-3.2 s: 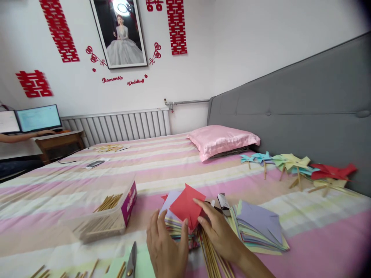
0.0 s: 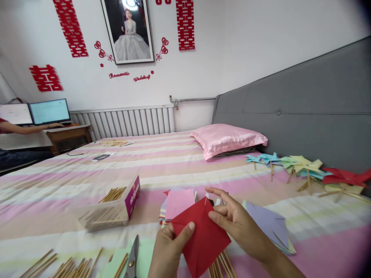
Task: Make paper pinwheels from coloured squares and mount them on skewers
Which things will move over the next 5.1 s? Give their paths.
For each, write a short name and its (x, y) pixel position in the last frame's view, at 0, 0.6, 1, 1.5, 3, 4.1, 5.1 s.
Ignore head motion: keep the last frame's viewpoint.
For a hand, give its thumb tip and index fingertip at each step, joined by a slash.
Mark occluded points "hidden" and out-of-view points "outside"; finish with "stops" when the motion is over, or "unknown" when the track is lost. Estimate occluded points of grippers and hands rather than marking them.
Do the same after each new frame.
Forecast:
red paper square: (201, 235) (202, 238) (202, 239) (209, 229) (209, 245) (211, 246) (208, 235)
left hand: (194, 221)/(200, 219) (195, 221)/(202, 221) (195, 220)/(202, 222) (181, 218)/(198, 217) (207, 231)/(215, 229) (214, 241)/(217, 239) (211, 229)/(211, 226)
right hand: (210, 209)/(206, 190) (220, 228)/(218, 240) (220, 237)/(217, 241) (216, 204)/(218, 214) (219, 246)/(221, 251) (219, 247)/(222, 251) (211, 230)/(204, 194)

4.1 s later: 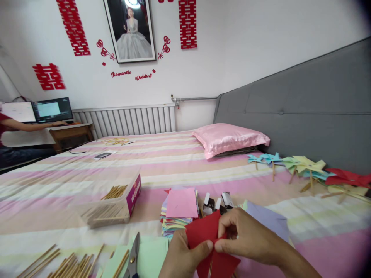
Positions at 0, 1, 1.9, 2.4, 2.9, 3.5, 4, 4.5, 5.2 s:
red paper square: (212, 245) (209, 234) (185, 224) (187, 225) (189, 221) (192, 220) (193, 220) (195, 221) (196, 223)
left hand: (215, 240)/(218, 237) (212, 228)/(212, 225) (185, 217)/(184, 213) (187, 217)/(189, 215) (192, 216)/(193, 221) (195, 217)/(197, 220) (196, 216)/(197, 217) (198, 218)/(199, 218) (196, 216)/(196, 212)
right hand: (219, 245)/(223, 250) (212, 228)/(205, 193) (212, 244)/(195, 235) (201, 239)/(196, 240) (196, 225)/(200, 229) (198, 219)/(205, 228) (200, 219)/(206, 230) (200, 218)/(208, 229) (201, 214)/(209, 193)

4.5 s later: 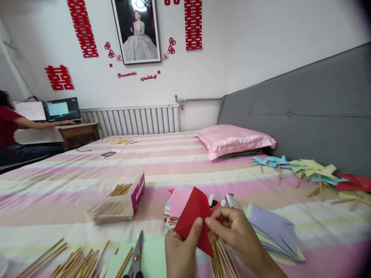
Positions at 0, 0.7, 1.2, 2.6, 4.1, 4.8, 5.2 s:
red paper square: (199, 220) (200, 223) (214, 231) (190, 224) (194, 219) (206, 224) (214, 241)
left hand: (202, 217)/(203, 218) (200, 216)/(200, 211) (206, 222)/(214, 232) (190, 217)/(190, 216) (199, 218)/(198, 218) (204, 219)/(208, 217) (217, 238)/(214, 242)
right hand: (204, 217)/(213, 229) (206, 214)/(213, 194) (218, 219)/(213, 197) (202, 241)/(192, 236) (201, 217)/(209, 228) (211, 215)/(214, 196) (216, 237)/(210, 205)

